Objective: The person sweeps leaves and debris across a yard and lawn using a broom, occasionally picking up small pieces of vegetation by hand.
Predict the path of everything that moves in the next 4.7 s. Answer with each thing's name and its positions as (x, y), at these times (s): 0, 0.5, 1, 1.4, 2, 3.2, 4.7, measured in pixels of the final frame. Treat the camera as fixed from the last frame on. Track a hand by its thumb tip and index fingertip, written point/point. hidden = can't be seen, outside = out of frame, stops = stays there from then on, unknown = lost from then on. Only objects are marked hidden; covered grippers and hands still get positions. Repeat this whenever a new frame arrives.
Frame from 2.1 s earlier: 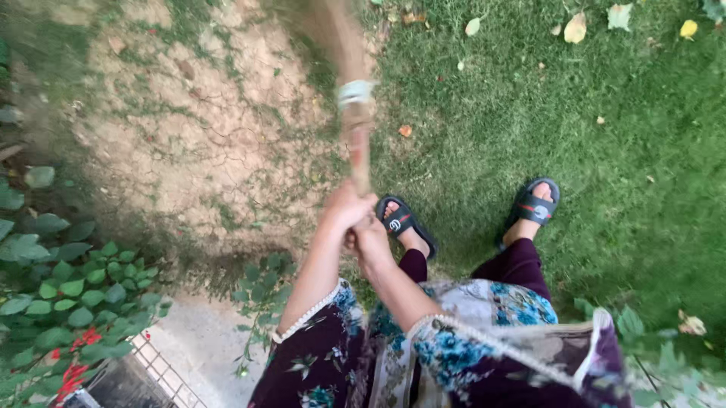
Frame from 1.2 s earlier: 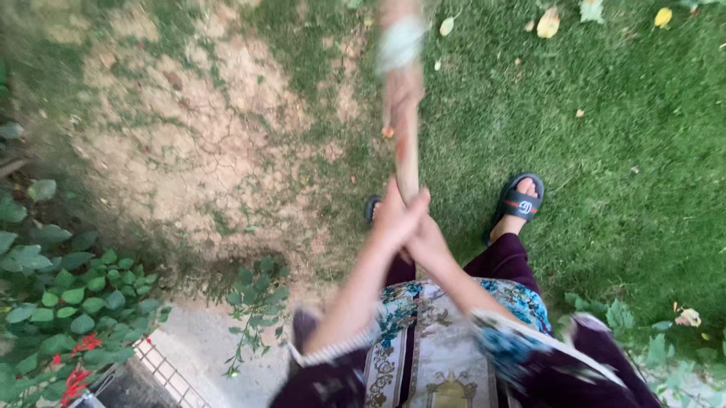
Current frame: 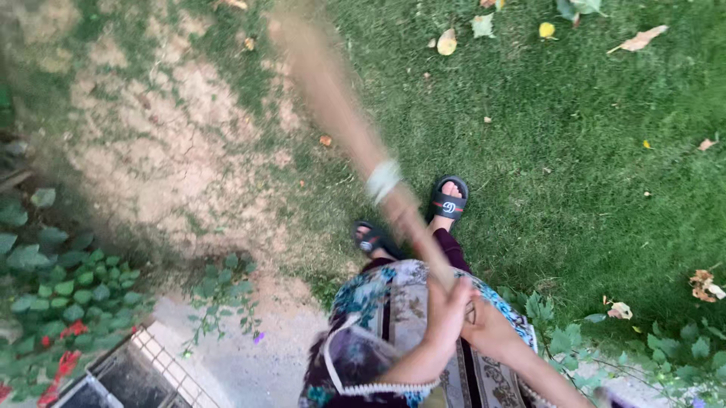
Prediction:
straw broom with wooden handle: (383, 179) (469, 125) (409, 186) (308, 191) (402, 180) (331, 108) outside
left hand: (471, 280)/(467, 280) (486, 274)/(476, 263) (436, 299)/(429, 284) (379, 232)/(381, 233) (438, 301)/(429, 282) (296, 211)/(299, 208) (220, 27)/(217, 27)
right hand: (458, 315)/(461, 300) (468, 305)/(475, 282) (427, 327)/(445, 308) (380, 260)/(383, 253) (450, 341)/(461, 323) (276, 220)/(286, 214) outside

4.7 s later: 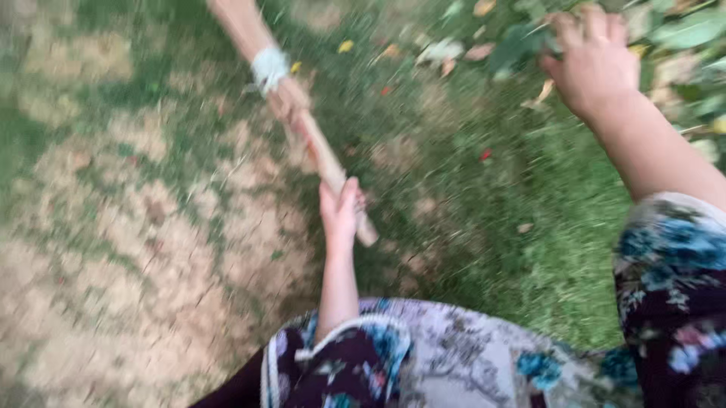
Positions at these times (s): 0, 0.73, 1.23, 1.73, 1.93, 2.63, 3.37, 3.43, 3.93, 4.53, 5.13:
straw broom with wooden handle: (269, 68) (263, 154) (273, 150) (285, 151) (338, 163) outside outside outside (573, 44) (513, 178) (721, 184)
left hand: (355, 185)/(345, 180) (347, 231)/(337, 229) (356, 226)/(345, 225) (379, 222)/(363, 220) (466, 259)/(449, 239) (438, 202)/(441, 196) (445, 165)/(442, 146) (453, 163)/(449, 142) (451, 187)/(440, 152) (458, 189)/(450, 156) (456, 191)/(456, 184)
right hand: (532, 65)/(541, 41) (345, 156)/(355, 151) (348, 153)/(355, 142) (392, 190)/(384, 189) (387, 221)/(401, 207) (725, 266)/(704, 286) outside outside (597, 143)/(616, 135) (591, 254)/(607, 257) (668, 305)/(664, 310)

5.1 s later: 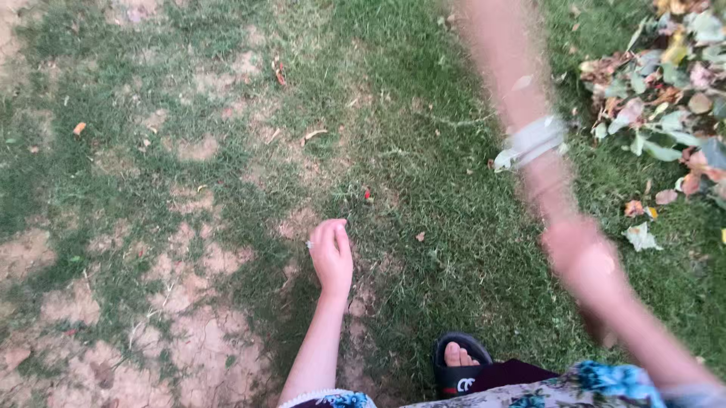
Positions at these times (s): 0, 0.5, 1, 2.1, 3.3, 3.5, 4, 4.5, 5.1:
straw broom with wooden handle: (534, 141) (421, 186) (291, 239) (481, 98) (370, 270) (558, 204) (386, 8) (120, 238) (41, 250)
left hand: (343, 229)/(343, 224) (339, 231)/(334, 226) (315, 251)/(314, 258) (293, 253)/(277, 239) (341, 284)/(338, 283) (349, 291)/(347, 290) (283, 190)/(292, 190) (212, 279)/(206, 277) (137, 277)/(146, 280)
right hand: (559, 244)/(561, 249) (668, 218)/(666, 231) (370, 254)/(378, 235) (479, 169)/(485, 169) (456, 289)/(467, 274) (558, 250)/(573, 245) (371, 140)/(376, 135) (181, 320)/(186, 310) (127, 313)/(132, 316)

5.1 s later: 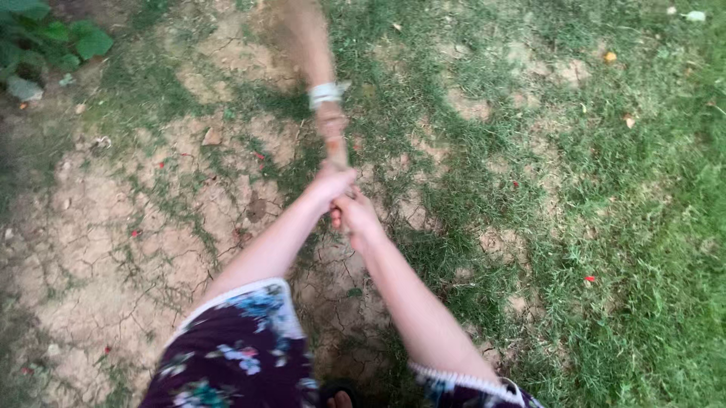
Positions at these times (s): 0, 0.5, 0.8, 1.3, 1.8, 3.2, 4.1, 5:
straw broom with wooden handle: (326, 95) (387, 117) (520, 173) (504, 172) (490, 168) outside outside outside
left hand: (354, 172)/(353, 179) (412, 229)/(396, 204) (430, 271)/(431, 243) (420, 281)/(416, 245) (492, 261)/(485, 238) (566, 210)/(569, 206) (624, 192)/(611, 178) (499, 75)/(486, 78)
right hand: (333, 196)/(331, 200) (383, 256)/(399, 236) (389, 270)/(396, 263) (371, 291)/(384, 278) (457, 282)/(456, 282) (723, 259)/(697, 244) (614, 179)/(611, 181) (484, 79)/(483, 80)

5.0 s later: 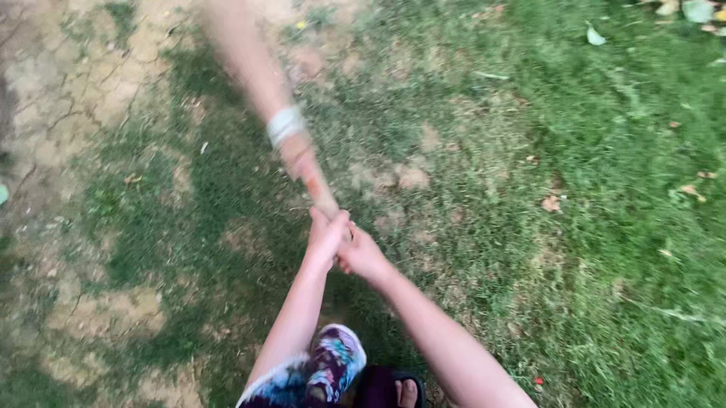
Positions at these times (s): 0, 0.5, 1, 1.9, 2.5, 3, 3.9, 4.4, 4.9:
straw broom with wooden handle: (285, 125) (405, 76) outside outside outside (701, 332) (668, 299) outside outside
left hand: (349, 218)/(341, 217) (392, 197)/(396, 185) (438, 196)/(445, 190) outside (653, 355)/(657, 332) (648, 378)/(651, 379) (577, 319)/(576, 291) (582, 285)/(583, 256) (579, 283)/(577, 256)
right hand: (335, 239)/(336, 236) (372, 215)/(381, 205) (618, 172)/(614, 181) outside outside outside outside outside outside

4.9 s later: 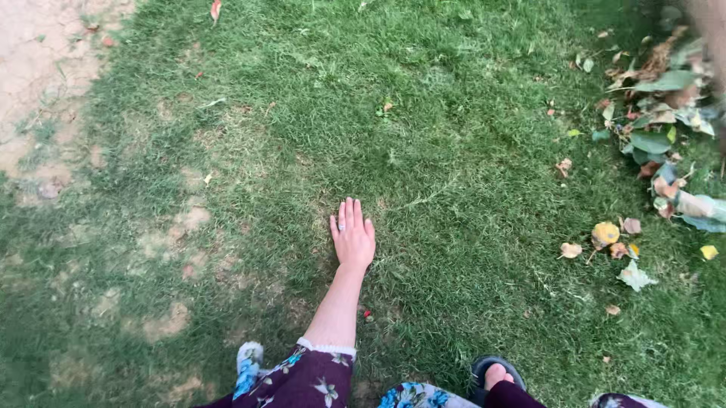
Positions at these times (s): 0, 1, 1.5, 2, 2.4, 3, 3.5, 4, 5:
straw broom with wooden handle: (460, 76) (502, 51) (477, 47) stops
small green weed sprig: (383, 113) (383, 113) (383, 113) (383, 113) (384, 113) (383, 116) (414, 97) (406, 81) hidden
left hand: (369, 218)/(357, 198) (375, 179)/(366, 157) (376, 182)/(370, 163) (377, 183)/(371, 163) (377, 182)/(371, 162) (378, 182)/(371, 162) (379, 181)/(372, 162) (378, 180)/(371, 162) (386, 185)/(378, 165)
right hand: (662, 217)/(673, 217) (462, 136)/(481, 140) (400, 97)/(401, 96) (410, 82)/(412, 91) (394, 120)/(392, 109) (390, 118)/(390, 108) (407, 99)/(408, 104) (395, 88)/(394, 85) (310, 61)/(319, 45)

